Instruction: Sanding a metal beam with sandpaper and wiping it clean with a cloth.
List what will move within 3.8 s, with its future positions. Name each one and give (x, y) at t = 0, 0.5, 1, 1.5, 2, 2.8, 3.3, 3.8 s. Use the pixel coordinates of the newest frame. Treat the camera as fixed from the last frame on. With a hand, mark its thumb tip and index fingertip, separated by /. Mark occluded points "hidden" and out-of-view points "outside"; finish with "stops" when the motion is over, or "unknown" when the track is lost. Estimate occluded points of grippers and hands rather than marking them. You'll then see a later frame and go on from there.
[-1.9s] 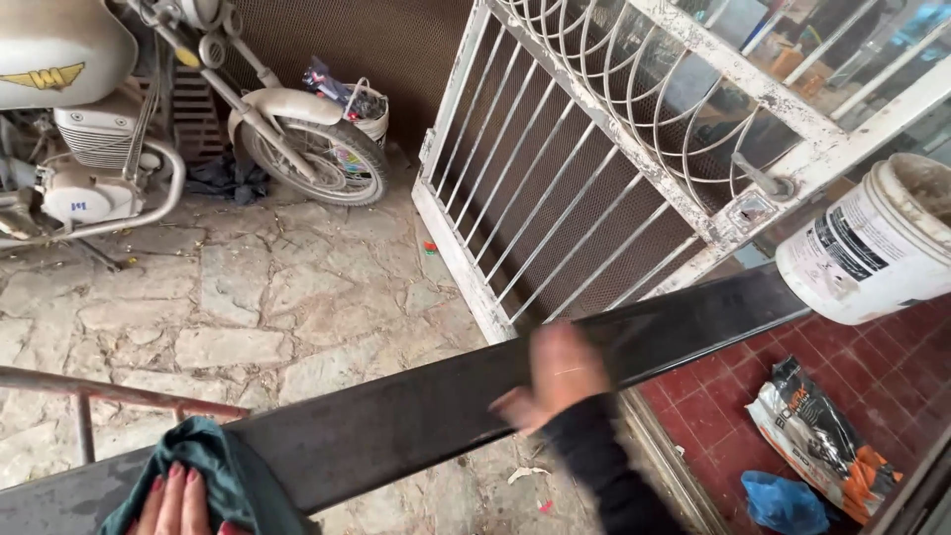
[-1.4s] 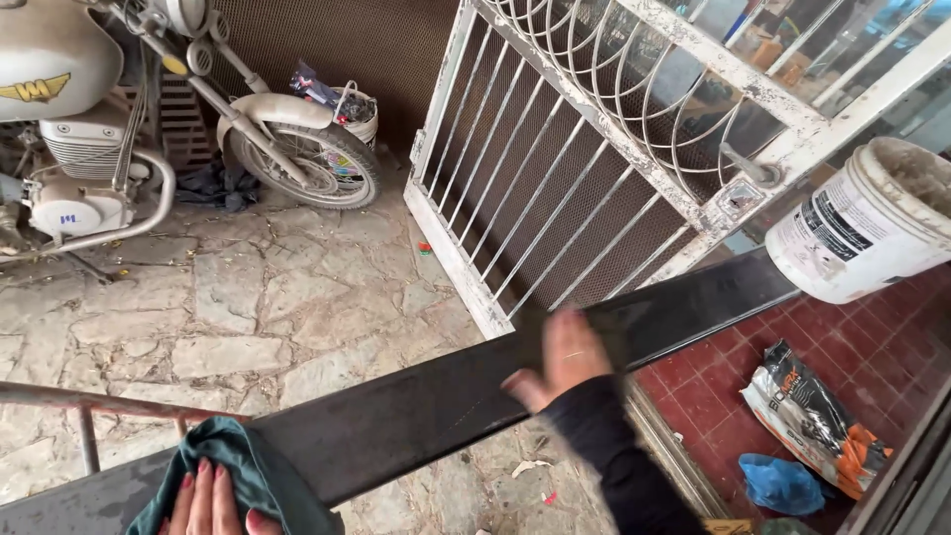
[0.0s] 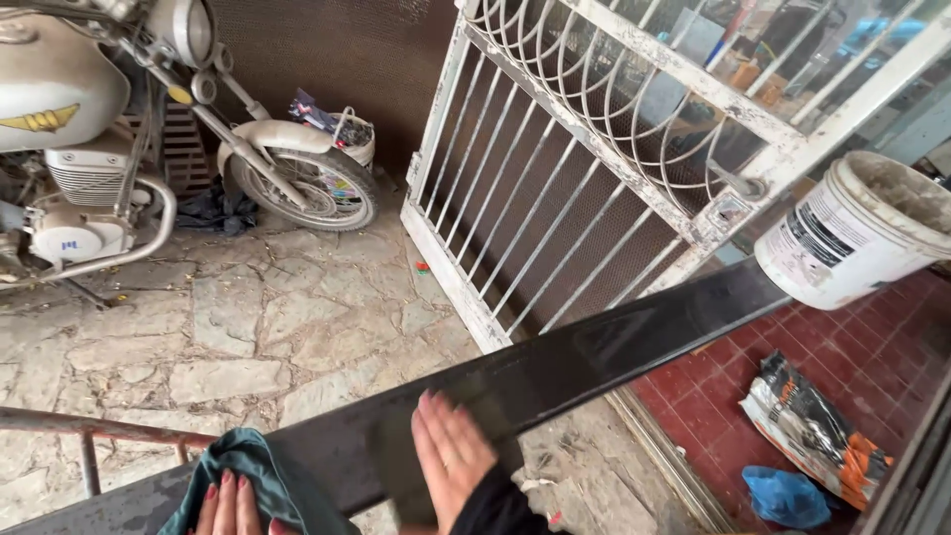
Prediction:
dark sandpaper sheet: (443, 450) (528, 383) (529, 412) (490, 451) (490, 449) (529, 391) (559, 369) (593, 350)
right hand: (387, 528)/(417, 416) (461, 425)/(516, 346) (474, 482)/(513, 386) (478, 484)/(493, 402) (461, 463)/(471, 400) (483, 478)/(487, 382) (497, 460)/(515, 360) (534, 419)/(552, 331)

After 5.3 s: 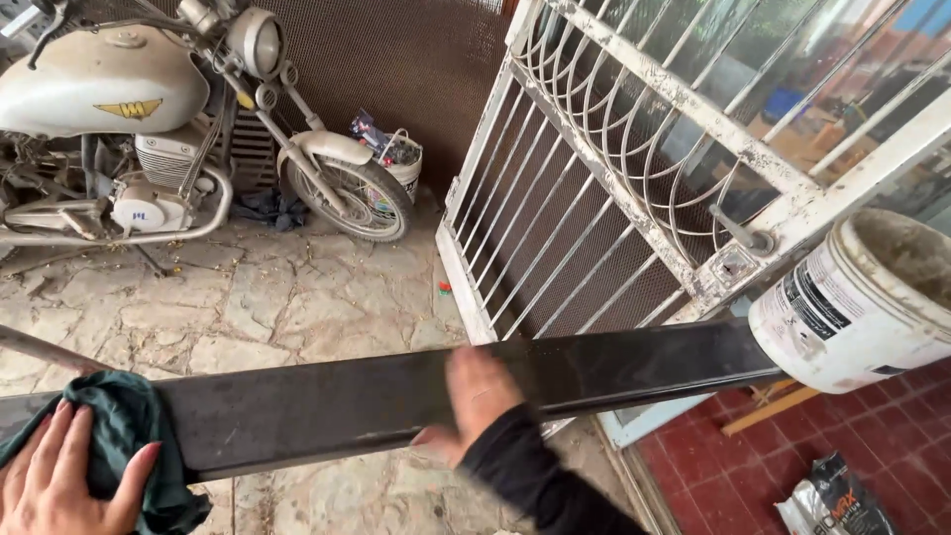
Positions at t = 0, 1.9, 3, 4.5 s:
dark sandpaper sheet: (478, 389) (520, 378) (520, 378) (462, 381)
dark green cloth: (116, 446) (588, 509) (678, 359) (654, 370)
left hand: (150, 444)/(84, 411) (574, 500)/(579, 481) (607, 427)/(589, 381) (569, 418)/(488, 339)
right hand: (416, 448)/(458, 358) (614, 504)/(618, 519) (718, 325)/(703, 297) (635, 363)/(637, 317)

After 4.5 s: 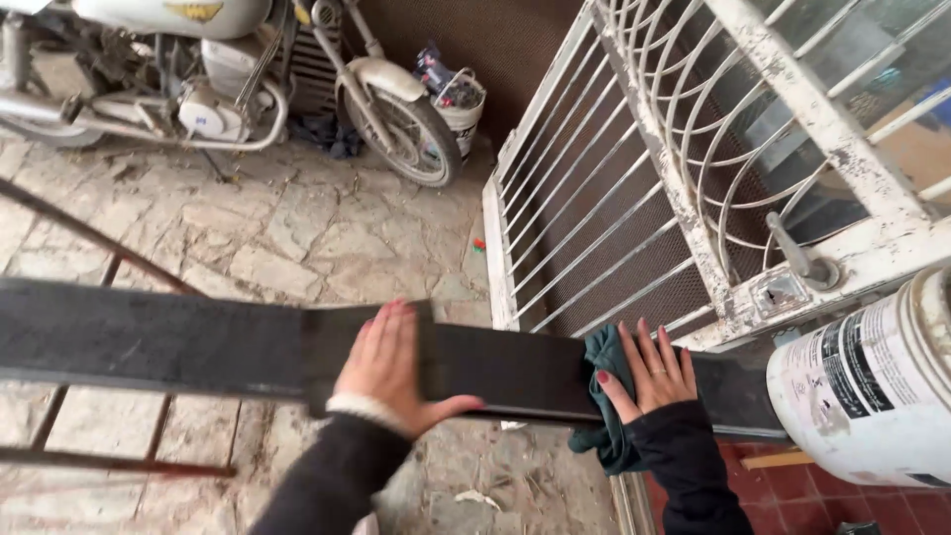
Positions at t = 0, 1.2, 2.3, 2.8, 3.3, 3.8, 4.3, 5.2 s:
dark sandpaper sheet: (371, 358) (435, 394) (400, 362) (362, 371) (406, 379) (446, 389) (425, 387) (469, 384)
left hand: (491, 425)/(424, 318) (558, 435)/(488, 340) (499, 455)/(457, 334) (499, 432)/(421, 326) (519, 465)/(449, 339) (541, 455)/(467, 341) (556, 412)/(449, 333) (575, 416)/(484, 332)

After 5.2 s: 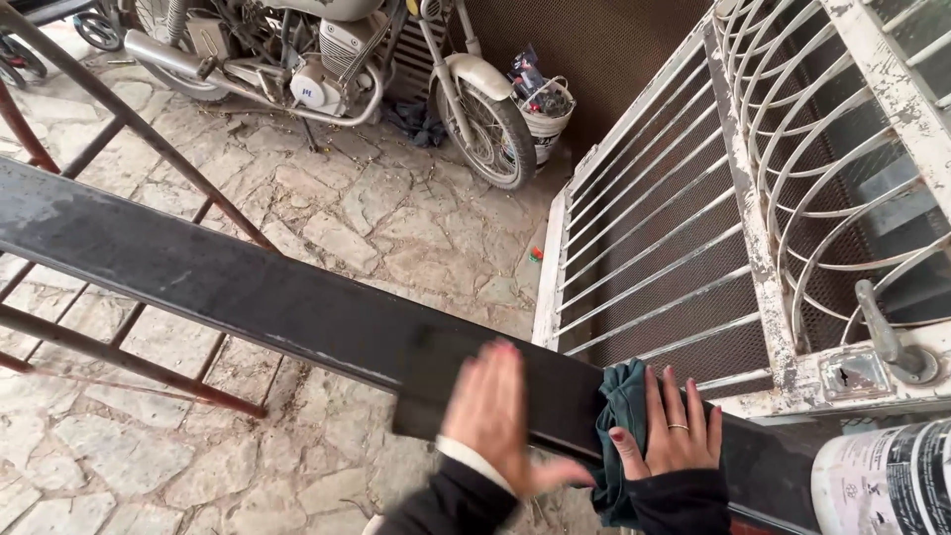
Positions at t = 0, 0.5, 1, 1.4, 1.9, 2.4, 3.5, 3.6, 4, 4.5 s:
dark sandpaper sheet: (459, 389) (402, 368) (398, 397) (359, 381) (435, 411) (348, 389) (462, 397) (377, 360) (304, 357) (275, 353)
left hand: (565, 453)/(490, 341) (542, 446)/(454, 333) (526, 489)/(463, 372) (487, 461)/(429, 353) (527, 511)/(476, 385) (492, 468)/(423, 352) (549, 467)/(504, 352) (480, 413)/(437, 327) (435, 434)/(371, 321) (395, 438)/(337, 322)
right hand: (609, 431)/(650, 374) (612, 430)/(651, 375) (610, 426)/(649, 373) (609, 425)/(649, 373) (609, 423)/(650, 372) (613, 422)/(652, 371) (610, 419)/(650, 367) (608, 416)/(649, 365) (614, 410)/(652, 363) (613, 405)/(649, 364)

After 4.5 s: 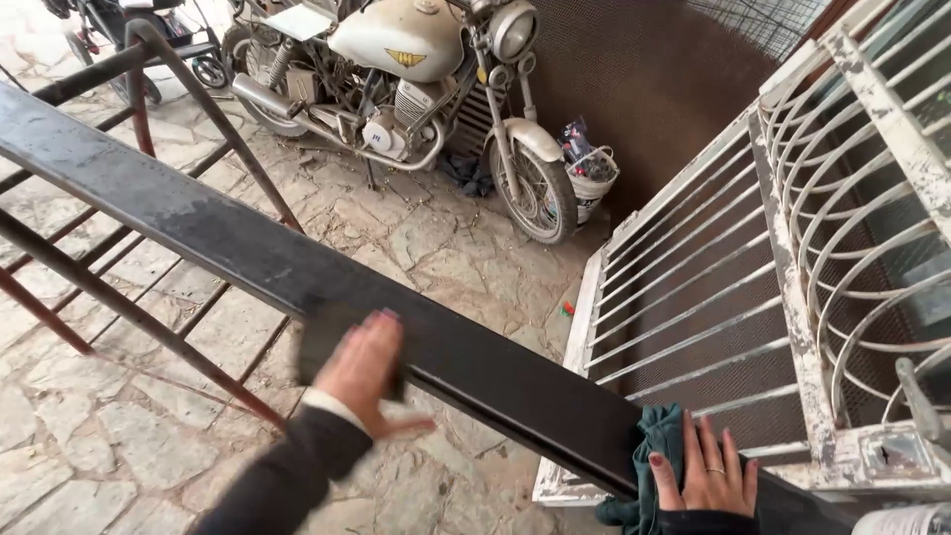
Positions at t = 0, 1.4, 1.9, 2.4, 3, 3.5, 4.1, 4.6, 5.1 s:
dark sandpaper sheet: (354, 349) (384, 331) (426, 359) (436, 356) (426, 346) (471, 369) (428, 342) (480, 380) (397, 338)
left hand: (445, 443)/(408, 330) (467, 414)/(439, 311) (504, 412)/(465, 314) (509, 417)/(463, 320) (518, 425)/(484, 322) (551, 456)/(520, 349) (547, 399)/(474, 306) (575, 432)/(501, 331) (500, 386)/(441, 302)
right hand: (650, 446)/(688, 412) (655, 450)/(691, 414) (650, 448)/(688, 414) (644, 448)/(682, 411) (640, 448)/(683, 410) (635, 456)/(682, 413) stops

